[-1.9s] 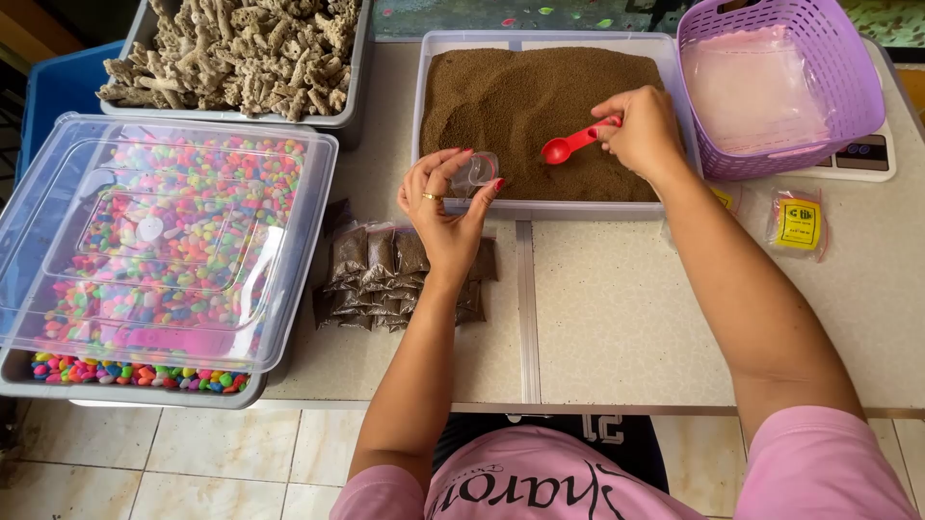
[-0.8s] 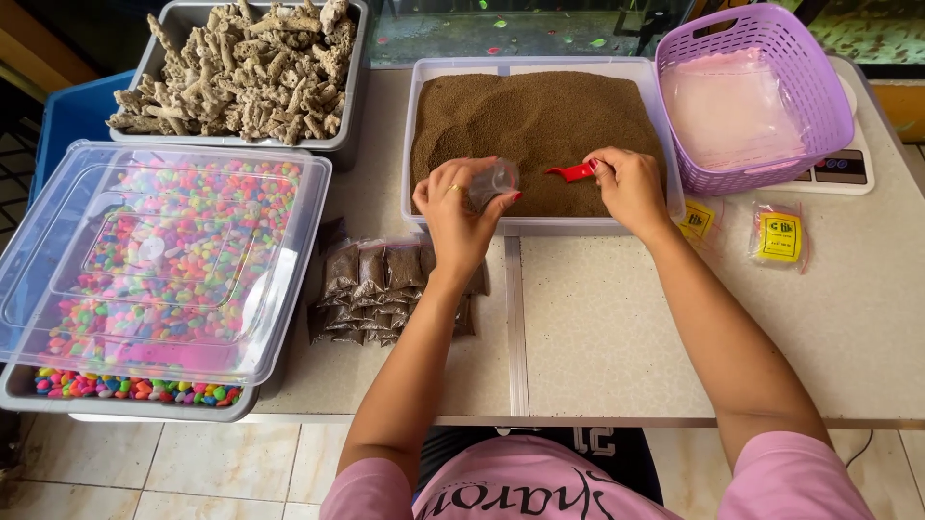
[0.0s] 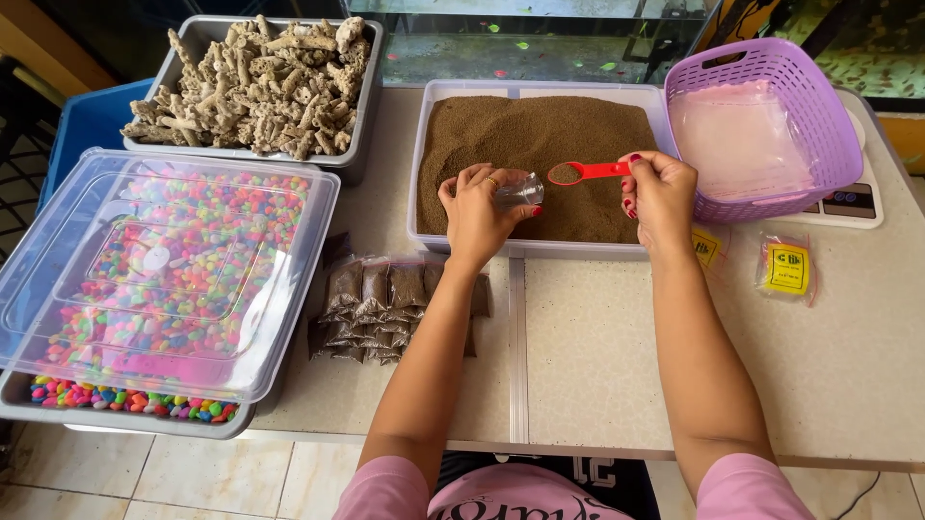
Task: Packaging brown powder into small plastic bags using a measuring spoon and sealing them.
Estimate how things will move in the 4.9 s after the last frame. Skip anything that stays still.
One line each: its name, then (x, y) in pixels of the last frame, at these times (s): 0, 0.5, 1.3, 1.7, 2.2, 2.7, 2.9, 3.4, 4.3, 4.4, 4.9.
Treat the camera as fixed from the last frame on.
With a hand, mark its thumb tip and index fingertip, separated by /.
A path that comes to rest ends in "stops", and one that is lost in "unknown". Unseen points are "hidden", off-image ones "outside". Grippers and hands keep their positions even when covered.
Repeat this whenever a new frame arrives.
red measuring spoon: (587, 172) (570, 184) (559, 187) (552, 187) (568, 165) (580, 186) (565, 202) (579, 187) (583, 175) (579, 178) (557, 188)
small clear zip bag: (516, 188) (518, 194) (518, 196) (516, 195) (515, 186) (499, 179) (509, 184) (515, 190) (517, 192) stops
left hand: (538, 213)/(523, 181) (544, 215)/(527, 181) (543, 216)/(527, 183) (543, 213)/(524, 179) (543, 201)/(520, 175) (531, 191)/(510, 159) (537, 202)/(516, 165) (538, 210)/(523, 171) (538, 213)/(525, 177) stops
right hand: (634, 159)/(621, 157) (613, 168)/(599, 167) (599, 171)/(589, 171) (582, 172)/(575, 175) (615, 160)/(604, 156) (608, 165)/(601, 169) (583, 185)/(575, 190) (621, 173)/(610, 175) (630, 165)/(619, 163) (625, 165)/(615, 164) (594, 175)/(583, 174)

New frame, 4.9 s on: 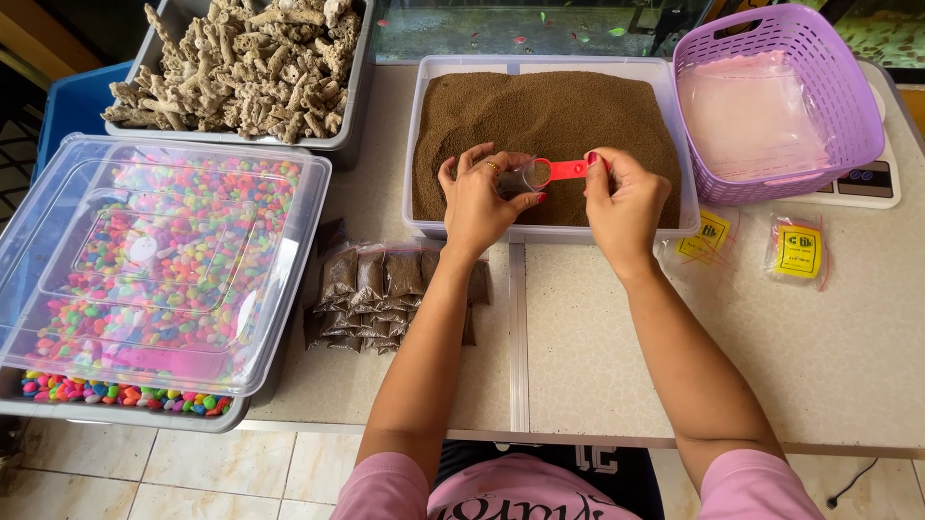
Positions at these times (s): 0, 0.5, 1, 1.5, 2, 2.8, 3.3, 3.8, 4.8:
red measuring spoon: (559, 170) (552, 173) (602, 145) (600, 172) (593, 172) (596, 152) (565, 169) (554, 169) (573, 184)
small clear zip bag: (520, 179) (515, 181) (510, 162) (516, 168) (517, 173) (520, 175) (521, 179) (515, 178) (514, 168)
left hand: (542, 200)/(527, 163) (545, 198)/(525, 161) (538, 178)/(519, 146) (540, 187)/(522, 153) (541, 194)/(526, 158) (540, 199)/(526, 161) (543, 200)/(528, 163) (541, 198)/(524, 162) (541, 186)/(519, 151)
right hand: (598, 157)/(586, 156) (580, 158)/(572, 163) (652, 131)/(641, 132) (628, 151)/(614, 155) (631, 156)/(622, 159) (646, 142)/(634, 141) (603, 156)/(591, 155) (584, 158)/(574, 159) (597, 168)/(586, 171)

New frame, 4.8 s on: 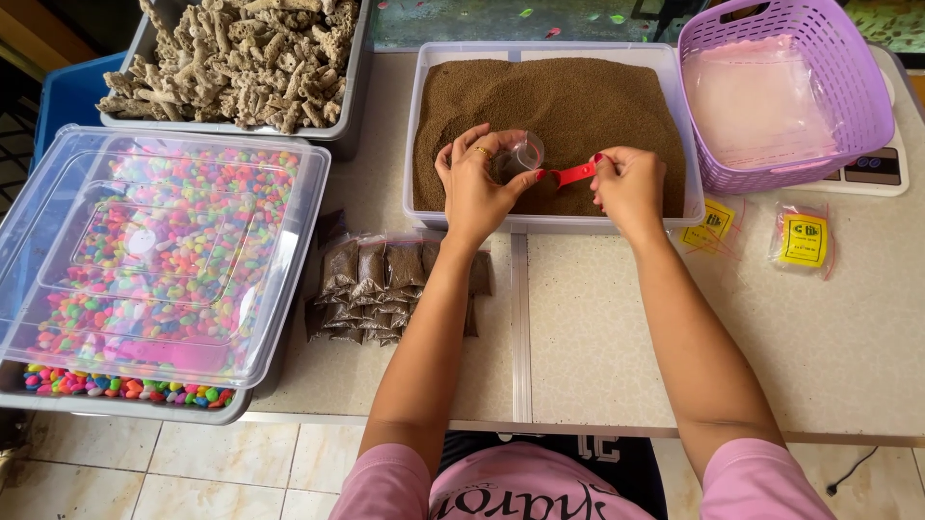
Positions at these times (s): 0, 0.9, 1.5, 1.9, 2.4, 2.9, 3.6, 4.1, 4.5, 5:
red measuring spoon: (575, 173) (595, 139) (561, 156) (541, 162) (567, 183) (566, 196) stops
small clear zip bag: (516, 157) (520, 161) (520, 166) (513, 168) (511, 160) (531, 208) (546, 239) (550, 238) (556, 241) (553, 247)
left hand: (543, 175)/(521, 141) (539, 186)/(525, 147) (544, 186)/(527, 150) (543, 185)/(524, 148) (544, 172)/(519, 145) (564, 215)/(528, 195) (541, 221)/(536, 220) (537, 222)/(535, 228) (548, 225)/(544, 228) (551, 231)/(549, 236)
right hand: (600, 157)/(589, 161) (647, 129)/(636, 128) (598, 148)/(588, 144) (563, 165)/(557, 157) (593, 172)/(590, 175) (557, 243)/(558, 196) (558, 237)/(555, 226) (567, 229)/(566, 227) (572, 226)/(570, 230) (559, 237)/(565, 232)

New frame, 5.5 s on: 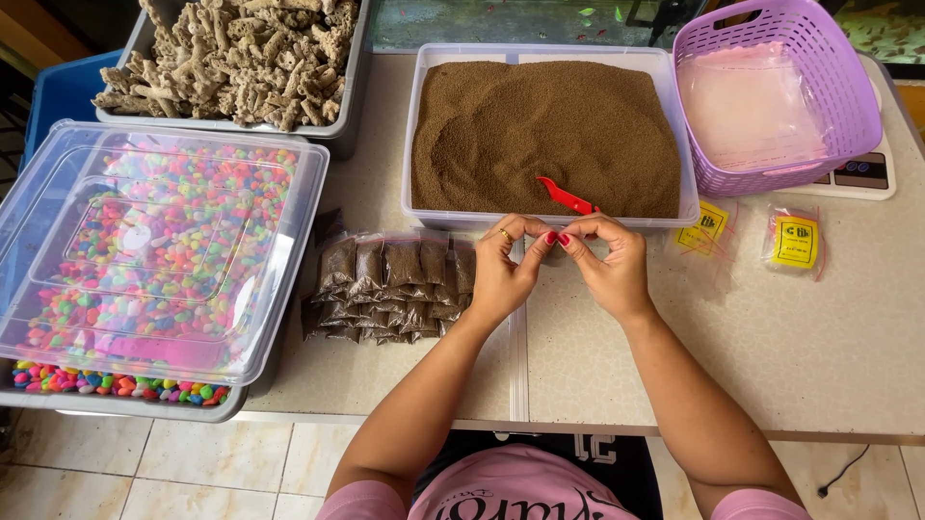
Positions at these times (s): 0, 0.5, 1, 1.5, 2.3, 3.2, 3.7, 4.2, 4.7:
small clear zip bag: (554, 248) (554, 251) (554, 243) (559, 258) (443, 273) (436, 271) (469, 274) (457, 276) (457, 276)
small clear zip bag: hidden hidden hidden hidden hidden hidden hidden (749, 263) (716, 257)
left hand: (553, 232)/(553, 237) (551, 232)/(551, 237) (570, 252)/(564, 234) (568, 270)/(562, 256) (446, 298)/(441, 281) (499, 316)/(462, 258) (504, 309)/(499, 287) (527, 317)/(525, 302) (626, 301)/(627, 262)
right hand: (559, 234)/(561, 235) (562, 235)/(567, 240) (563, 232)/(567, 221) (560, 233)/(562, 236) (577, 233)/(580, 238) (691, 217)/(687, 212) (708, 277)/(701, 271) (774, 270)/(759, 251) (764, 241)/(757, 242)

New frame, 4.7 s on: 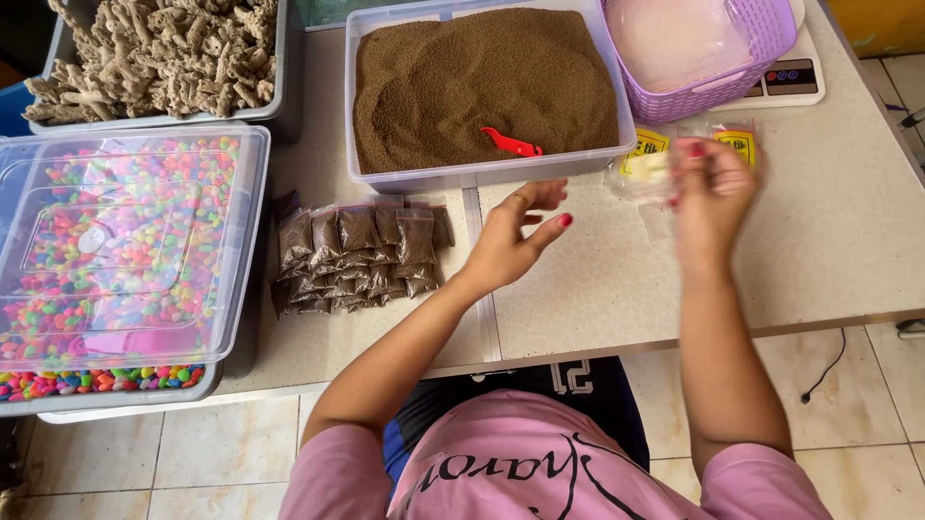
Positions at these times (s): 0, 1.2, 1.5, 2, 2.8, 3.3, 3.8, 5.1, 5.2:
small clear zip bag: (649, 169) (494, 187) (500, 169) (505, 152) (503, 176) (515, 175) (509, 181) (495, 178) (473, 166)
small clear zip bag: (658, 221) (700, 238) stops
left hand: (566, 220)/(565, 185) (496, 170)/(486, 176) (502, 173)/(496, 169) (499, 168)/(492, 169) (495, 180)/(498, 174) (502, 169)/(486, 125) (492, 171)/(493, 176) (511, 192)/(501, 160) (494, 175)/(481, 142)
right hand: (689, 145)/(683, 147) (484, 198)/(498, 174) (500, 174)/(496, 171) (502, 176)/(505, 162) (511, 171)/(514, 169) (519, 172)/(513, 165) (512, 174)/(511, 172) (516, 166)/(515, 160) (534, 149)/(530, 144)

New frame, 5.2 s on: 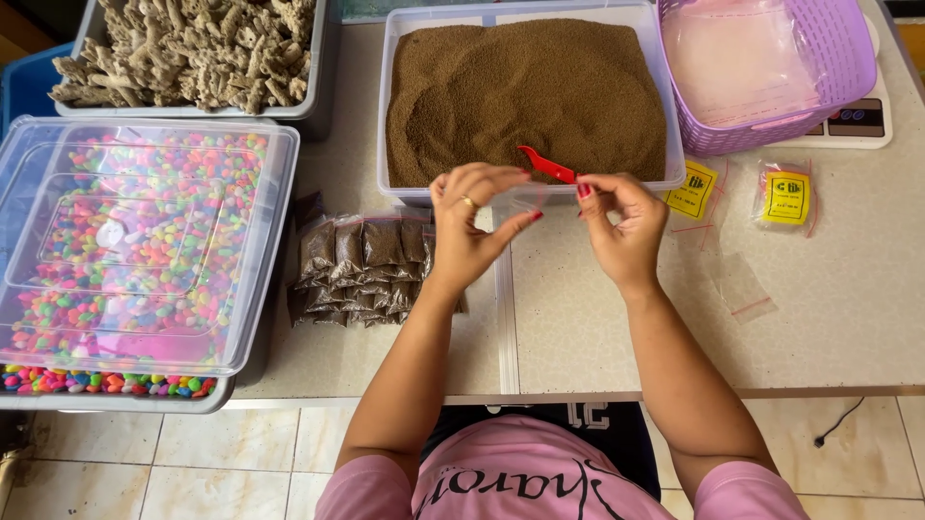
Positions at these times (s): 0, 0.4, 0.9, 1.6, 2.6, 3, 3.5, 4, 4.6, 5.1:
red measuring spoon: (548, 166) (545, 167) (521, 121) (564, 115) (544, 100) (549, 144) (568, 125) (547, 113) (530, 109) (560, 123)
small clear zip bag: (517, 202) (435, 164) (429, 162) (484, 127) (490, 128) (488, 127) (488, 131) (490, 133) (489, 132) (472, 111)
left hand: (540, 213)/(530, 178) (459, 170)/(427, 141) (458, 168)/(421, 134) (499, 146)/(487, 106) (516, 143)/(496, 111) (509, 143)/(491, 111) (505, 149)/(491, 113) (510, 154)/(494, 117) (511, 146)/(493, 114) (501, 122)/(477, 91)
right hand: (583, 185)/(579, 179) (568, 175)/(571, 169) (534, 117)/(527, 113) (606, 103)/(595, 103) (579, 89)/(568, 90) (566, 128)/(559, 131) (606, 107)/(597, 109) (588, 96)/(579, 96) (566, 102)/(558, 102) (592, 108)/(583, 110)

